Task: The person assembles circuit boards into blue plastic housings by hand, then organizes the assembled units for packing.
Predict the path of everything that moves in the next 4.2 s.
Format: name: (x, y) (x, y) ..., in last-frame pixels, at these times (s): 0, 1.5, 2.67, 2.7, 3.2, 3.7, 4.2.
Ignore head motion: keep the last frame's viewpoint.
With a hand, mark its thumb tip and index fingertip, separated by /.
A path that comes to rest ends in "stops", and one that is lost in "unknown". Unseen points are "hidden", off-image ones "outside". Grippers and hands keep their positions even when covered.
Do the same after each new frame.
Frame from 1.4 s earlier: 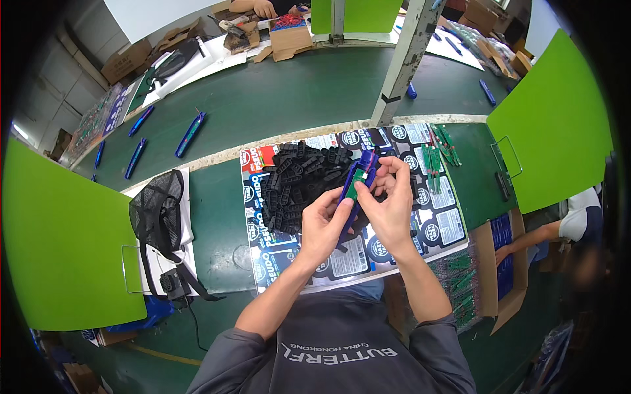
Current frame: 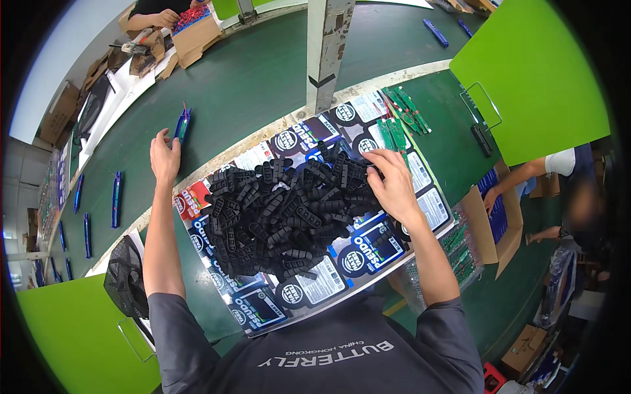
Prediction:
blue plastic housing: hidden (211, 98) (387, 240) (387, 239) (380, 252) (374, 248) (377, 247)
black button insert: hidden hidden (385, 243) (385, 242) (372, 246) (365, 241) (367, 239)
left hand: (177, 137)/(167, 129) (209, 101)/(210, 89) (365, 245)/(365, 227) (366, 244)/(366, 227) (360, 251)/(360, 242) stops
right hand: (373, 170)/(370, 157) (360, 164)/(359, 160) (394, 242)/(400, 235) (393, 240)/(398, 235) (382, 242)/(405, 227) (370, 243)/(370, 232) (368, 238)/(367, 232)

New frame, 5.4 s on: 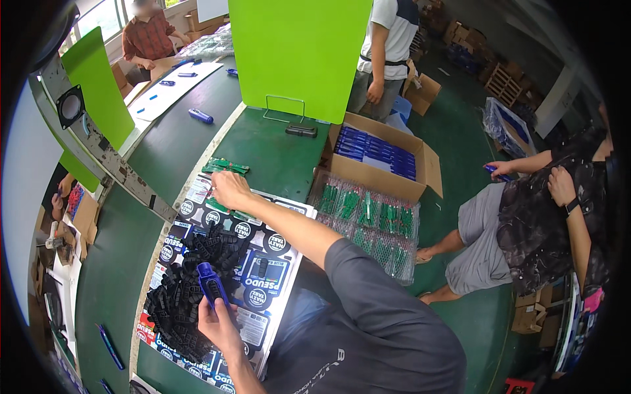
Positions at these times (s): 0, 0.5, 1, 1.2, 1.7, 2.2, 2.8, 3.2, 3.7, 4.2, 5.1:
blue plastic housing: (214, 292) (215, 277) (214, 280) (214, 280) (216, 282) (216, 273) (150, 254) (130, 261) (117, 315) stops
green circuit board: hidden (242, 225) (202, 307) (200, 308) (195, 309) (185, 302) (105, 318) (84, 283) (100, 262) stops
black button insert: (213, 291) (200, 281) (194, 288) (194, 289) hidden hidden hidden hidden hidden hidden hidden
left hand: (217, 300)/(213, 293) (205, 296)/(198, 285) (189, 304)/(193, 288) (190, 304)/(194, 289) (196, 301)/(200, 285) (209, 298)/(200, 284) (148, 293)/(141, 282) (122, 274)/(118, 268) (122, 277)/(114, 271) (139, 271)/(136, 264) (151, 195)/(146, 190)
right hand: (216, 191)/(216, 186) (232, 218)/(228, 203) (198, 294)/(189, 281) (197, 295)/(188, 284) (196, 290)/(188, 281) (196, 284)/(189, 255) (221, 257)/(213, 229) (250, 261)/(246, 243) (249, 248)/(247, 237) (242, 239)/(238, 231) (231, 240)/(222, 233)

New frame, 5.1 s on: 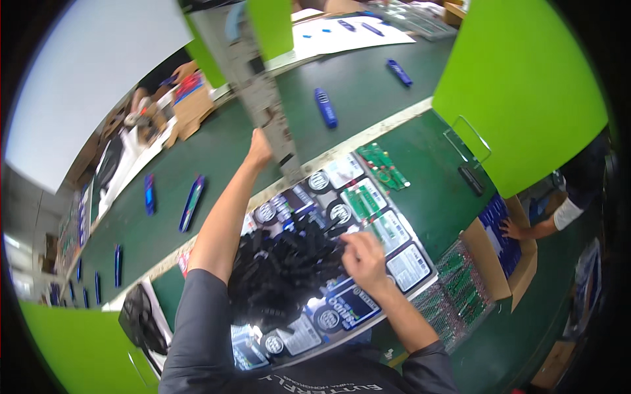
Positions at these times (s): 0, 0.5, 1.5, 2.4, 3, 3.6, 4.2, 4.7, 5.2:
blue plastic housing: (325, 107) (369, 105) (250, 311) (269, 323) (275, 314) (269, 316) (262, 310) (268, 311) (271, 314)
green circuit board: hidden hidden hidden hidden (385, 198) (362, 227) (313, 306) (285, 316) (285, 314)
black button insert: hidden hidden (352, 251) (296, 300) (289, 301) (287, 297) (287, 284) (292, 287) (295, 286)
left hand: (299, 132)/(297, 123) (333, 120)/(334, 110) (264, 289)/(259, 269) (290, 308)/(287, 302) (285, 311)/(284, 305) (285, 308)/(286, 301) (279, 297)/(293, 292) (275, 299)/(292, 286) (280, 299)/(294, 286)
right hand: (357, 246)/(355, 235) (345, 246)/(348, 232) (355, 258)/(354, 249) (300, 299)/(308, 270) (379, 190)/(382, 180) (365, 228)/(361, 215) (317, 299)/(313, 290) (297, 310)/(294, 296) (296, 305)/(292, 293)

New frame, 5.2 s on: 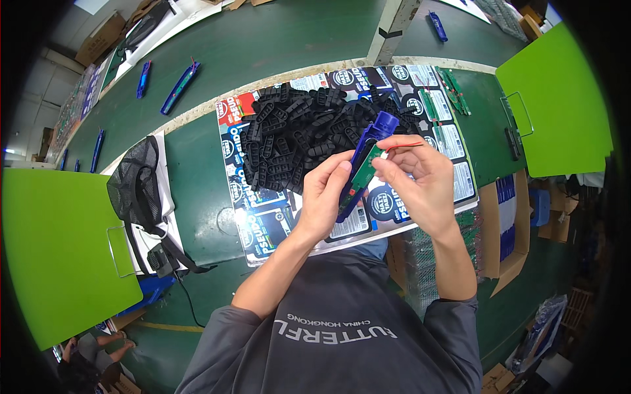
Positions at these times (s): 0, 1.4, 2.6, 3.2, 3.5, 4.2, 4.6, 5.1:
blue plastic housing: (365, 161) (288, 89) (283, 57) stops
green circuit board: (363, 174) (284, 84) (281, 54) stops
bunch of green circuit boards: hidden hidden hidden (474, 270) (474, 270) (469, 268) (474, 258) (473, 256)
left hand: (346, 162)/(360, 154) (281, 102)/(279, 87) (263, 55)/(266, 43) (381, 220)/(399, 214) (394, 224)/(412, 215) (385, 221)/(402, 211) stops
right hand: (379, 165)/(379, 148) (405, 158)/(425, 135) (411, 174)/(420, 163) (452, 245)/(459, 243) (454, 274)/(457, 279) (456, 273)/(459, 282) (459, 259)/(464, 267) (454, 253)/(459, 264)

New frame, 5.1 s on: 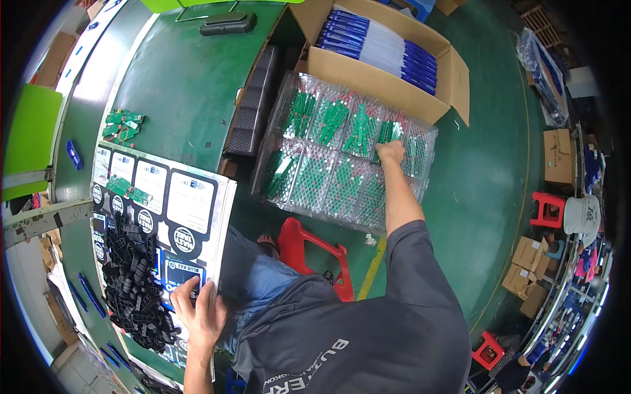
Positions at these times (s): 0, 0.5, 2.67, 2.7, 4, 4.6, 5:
blue plastic housing: (74, 155) (74, 155) (74, 155) (74, 155) (78, 197) (73, 255) (123, 363)
bunch of green circuit boards: (390, 135) (392, 127) (128, 182) (125, 190) (121, 214) stops
bunch of green circuit boards: (346, 124) (346, 124) (346, 124) (346, 124) (346, 124) (346, 124) (332, 116)
pile of black button inserts: (133, 284) (133, 284) (138, 296) stops
left hand: (215, 299)/(207, 284) (216, 299)/(208, 283) (150, 245)/(141, 234) (150, 245)/(141, 234) (80, 207)/(75, 213) (81, 264)/(75, 258) (141, 364)/(126, 360)
right hand: (378, 147)/(397, 146) (379, 138)/(393, 139) (163, 193)/(148, 149) (156, 196)/(143, 155) (349, 212)/(350, 204) (346, 176)/(352, 170) (327, 126)/(347, 122)

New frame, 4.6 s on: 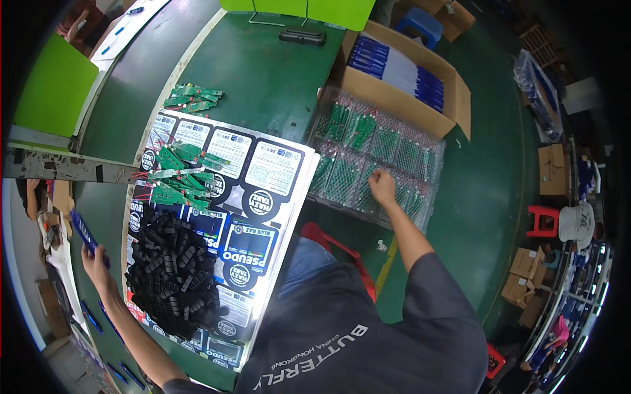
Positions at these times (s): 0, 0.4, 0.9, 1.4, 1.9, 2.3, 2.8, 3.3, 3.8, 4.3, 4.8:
blue plastic housing: (87, 236) (145, 356) (183, 360) (184, 361) (182, 359) (183, 360) (181, 353) (186, 355) (190, 351) (186, 352) (182, 355)
bunch of green circuit boards: (375, 136) (358, 127) (364, 125) (337, 115) (337, 113) (335, 114) (329, 150) hidden hidden hidden (379, 160)
left hand: (97, 246)/(89, 240) (163, 358)/(143, 354) (197, 359)/(188, 359) (199, 359)/(185, 364) (199, 360)/(188, 361) (201, 360)/(186, 362) (199, 355)/(189, 353) (213, 350)/(194, 350) (219, 342)/(202, 343) (214, 345)/(196, 346) (206, 350)/(190, 348)
right hand: (368, 177)/(373, 173) (349, 135)/(366, 133) (352, 129)/(364, 133) (330, 126)/(343, 123) (333, 121)/(341, 122) (322, 121)/(339, 123) (315, 161)/(333, 160) (277, 167)/(288, 160) (315, 186)/(314, 176) (311, 165)/(312, 158) (373, 181)/(376, 168)

